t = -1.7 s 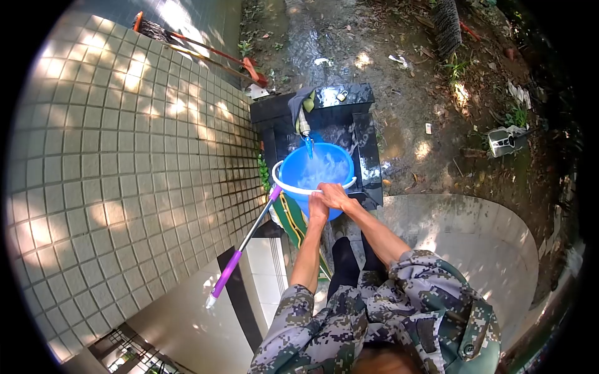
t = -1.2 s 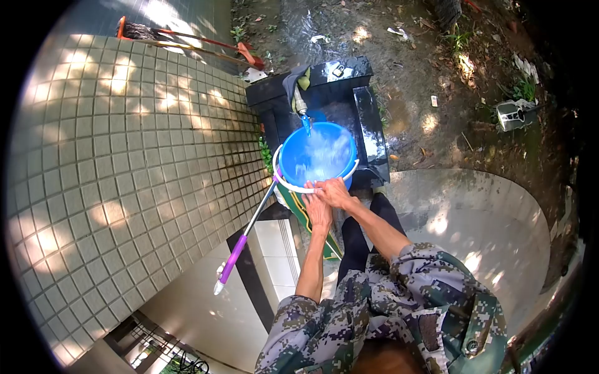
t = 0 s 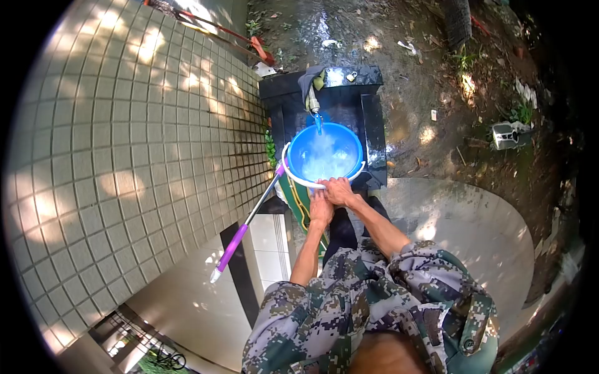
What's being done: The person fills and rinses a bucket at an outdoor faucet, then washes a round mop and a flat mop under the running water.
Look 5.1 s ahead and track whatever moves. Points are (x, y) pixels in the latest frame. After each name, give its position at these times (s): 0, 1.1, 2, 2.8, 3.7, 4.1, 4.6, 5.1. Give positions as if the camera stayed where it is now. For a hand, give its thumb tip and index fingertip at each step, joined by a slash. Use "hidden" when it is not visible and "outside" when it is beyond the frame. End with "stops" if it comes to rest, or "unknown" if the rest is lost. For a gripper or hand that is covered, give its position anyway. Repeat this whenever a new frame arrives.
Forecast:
blue plastic bucket with white handle: (324, 155) (320, 158) (321, 159) (320, 155) (321, 157) (333, 188) (443, 217) (451, 223)
left hand: (330, 201)/(325, 185) (335, 201)/(330, 183) (338, 200)/(331, 182) (325, 194)/(324, 180) (325, 190)/(326, 185) (328, 219)/(327, 216) (385, 221)/(390, 214) (327, 233)/(328, 228)
right hand: (323, 191)/(319, 182) (326, 192)/(322, 184) (327, 193)/(323, 183) (330, 189)/(328, 183) (330, 193)/(329, 184) (334, 204)/(339, 202) (430, 222)/(427, 224) (444, 234)/(443, 236)

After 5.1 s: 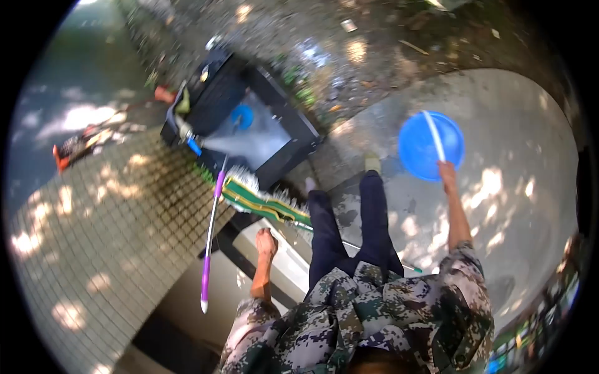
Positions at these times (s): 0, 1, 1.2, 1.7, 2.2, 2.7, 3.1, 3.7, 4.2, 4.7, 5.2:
blue plastic bucket with white handle: (431, 146) (414, 167) (414, 167) (414, 167) (414, 167) (414, 167) (414, 167) hidden hidden hidden hidden
round blue mop with purple and steel handle: (219, 185) (219, 184) (223, 180) (241, 196) (212, 202) (232, 172) (220, 191) (218, 207) (231, 199) (239, 193) (240, 189)
left hand: (269, 236)/(269, 231) (204, 248)/(203, 246) (210, 246)/(209, 245) (219, 292)/(214, 287) (135, 354)/(131, 347) (185, 341)/(176, 340) (161, 358)/(157, 358) (157, 350)/(160, 349) (179, 340)/(174, 339) (212, 349)/(188, 338) (208, 350)/(187, 336)
right hand: (437, 163)/(437, 165) (371, 208)/(372, 202) (297, 221)/(299, 214) (234, 236)/(235, 242) (192, 230)/(198, 234) (228, 200)/(233, 202) (215, 227)/(217, 229) (213, 244)/(211, 246) (226, 226)/(228, 227) (238, 217)/(240, 217) (242, 212)/(245, 212)

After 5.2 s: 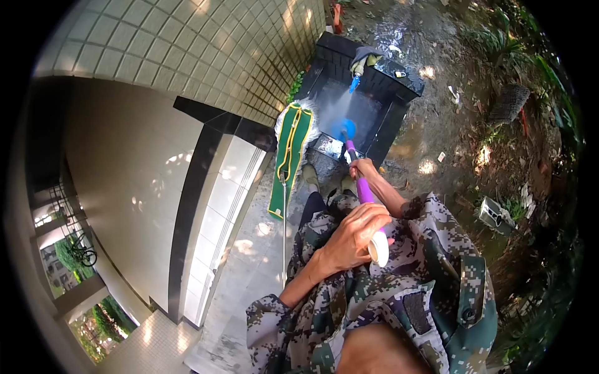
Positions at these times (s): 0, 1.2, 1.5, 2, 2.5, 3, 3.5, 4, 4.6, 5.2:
round blue mop with purple and steel handle: (351, 147) (349, 156) (350, 155) (347, 157) (349, 157) (351, 155) (353, 152) (357, 149) (336, 155) (287, 218)
left hand: (389, 242)/(389, 219) (386, 222)/(383, 211) (384, 215)/(381, 206) (367, 212)/(366, 203) (365, 206)/(363, 199) (368, 201)/(366, 194) (361, 193)/(358, 188) (365, 194)/(363, 187) (286, 229)/(280, 230) (227, 278)/(225, 278)
right hand: (352, 162)/(352, 164) (357, 165)/(359, 167) (351, 161)/(352, 163) (339, 163)/(343, 167) (343, 165)/(344, 168) (343, 165)/(344, 168) (340, 162)/(341, 164) (338, 159)/(338, 161) (322, 162)/(315, 172) (305, 177)/(309, 175)

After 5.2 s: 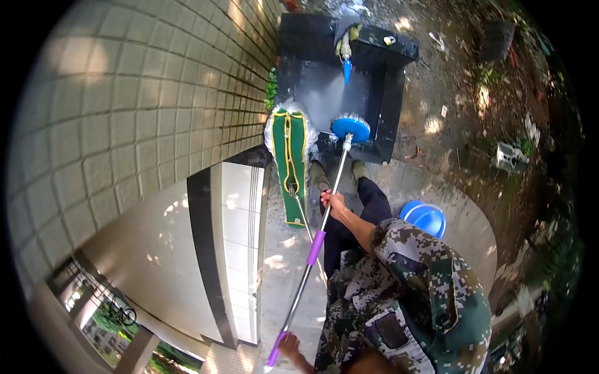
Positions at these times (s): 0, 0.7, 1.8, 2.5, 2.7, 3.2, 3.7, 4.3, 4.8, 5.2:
round blue mop with purple and steel handle: (316, 247) (306, 224) (318, 178) (317, 178) (313, 173) (315, 176) (315, 176) (323, 184) (322, 180) (321, 178)
left hand: (280, 327)/(276, 325) (307, 243)/(305, 239) (319, 194)/(316, 196) (321, 189)/(319, 191) (318, 185)/(316, 188) (321, 190)/(318, 193) (322, 188)/(318, 193) (323, 197)/(320, 196) (323, 193)/(318, 191) (326, 191)/(322, 189)
right hand: (319, 193)/(323, 189) (340, 149)/(343, 146) (332, 110)/(332, 108) (333, 107)/(331, 102) (322, 103)/(320, 99) (323, 107)/(322, 103) (330, 106)/(328, 103) (338, 116)/(338, 118) (325, 116)/(318, 120) (318, 110)/(307, 113)

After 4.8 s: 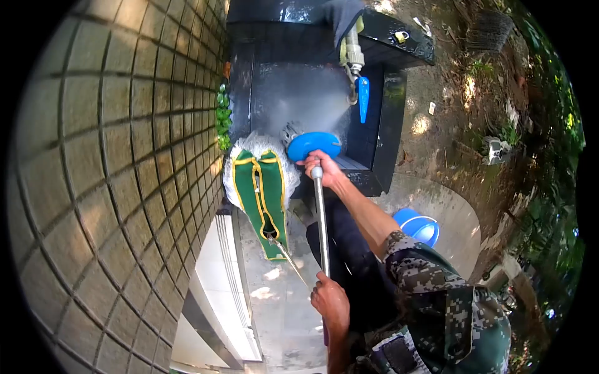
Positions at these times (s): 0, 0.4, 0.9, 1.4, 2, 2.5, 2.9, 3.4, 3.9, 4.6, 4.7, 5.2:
round blue mop with purple and steel handle: (325, 262) (325, 262) (319, 239) (319, 238) (315, 239) (306, 247) (304, 242) (301, 233) (294, 218) (295, 230) (299, 229) (304, 241)
left hand: (330, 282)/(325, 281) (333, 275)/(327, 274) (323, 248)/(317, 247) (322, 247)/(316, 246) (318, 248)/(312, 246) (310, 254)/(303, 252) (311, 249)/(305, 249) (308, 237)/(302, 237) (300, 222)/(292, 223) (297, 234)/(291, 234) (301, 233)/(294, 233) (306, 249)/(302, 249)
right hand: (310, 154)/(300, 160) (299, 148)/(283, 154) (318, 139)/(314, 139) (324, 137)/(322, 138) (336, 137)/(331, 136) (317, 142)/(310, 140) (304, 136)/(299, 136) (310, 129)/(307, 128) (305, 125)/(310, 129) (314, 134)/(310, 129) (329, 135)/(323, 130) (328, 144)/(325, 142)

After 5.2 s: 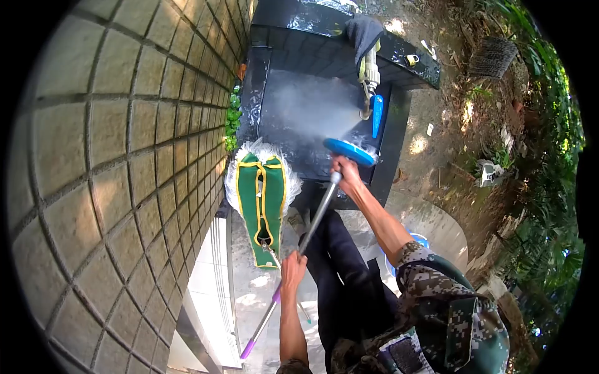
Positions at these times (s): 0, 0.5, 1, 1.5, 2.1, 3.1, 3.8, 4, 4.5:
round blue mop with purple and steel handle: (302, 249) (329, 264) (324, 268) (327, 263) (310, 248) (293, 243) (295, 236) (289, 229) (292, 228)
left hand: (302, 257)/(298, 256) (332, 277)/(325, 277) (329, 290)/(318, 280) (335, 279)/(322, 269) (315, 257)/(310, 261) (294, 249)/(288, 249) (293, 243)/(287, 242) (287, 238)/(283, 237) (292, 237)/(287, 236)
right hand: (334, 156)/(331, 153) (357, 161)/(353, 164) (328, 162)/(320, 166) (307, 148)/(296, 152) (311, 149)/(312, 149) (313, 140)/(314, 137) (334, 142)/(335, 138) (319, 131)/(319, 127) (319, 130)/(320, 124)

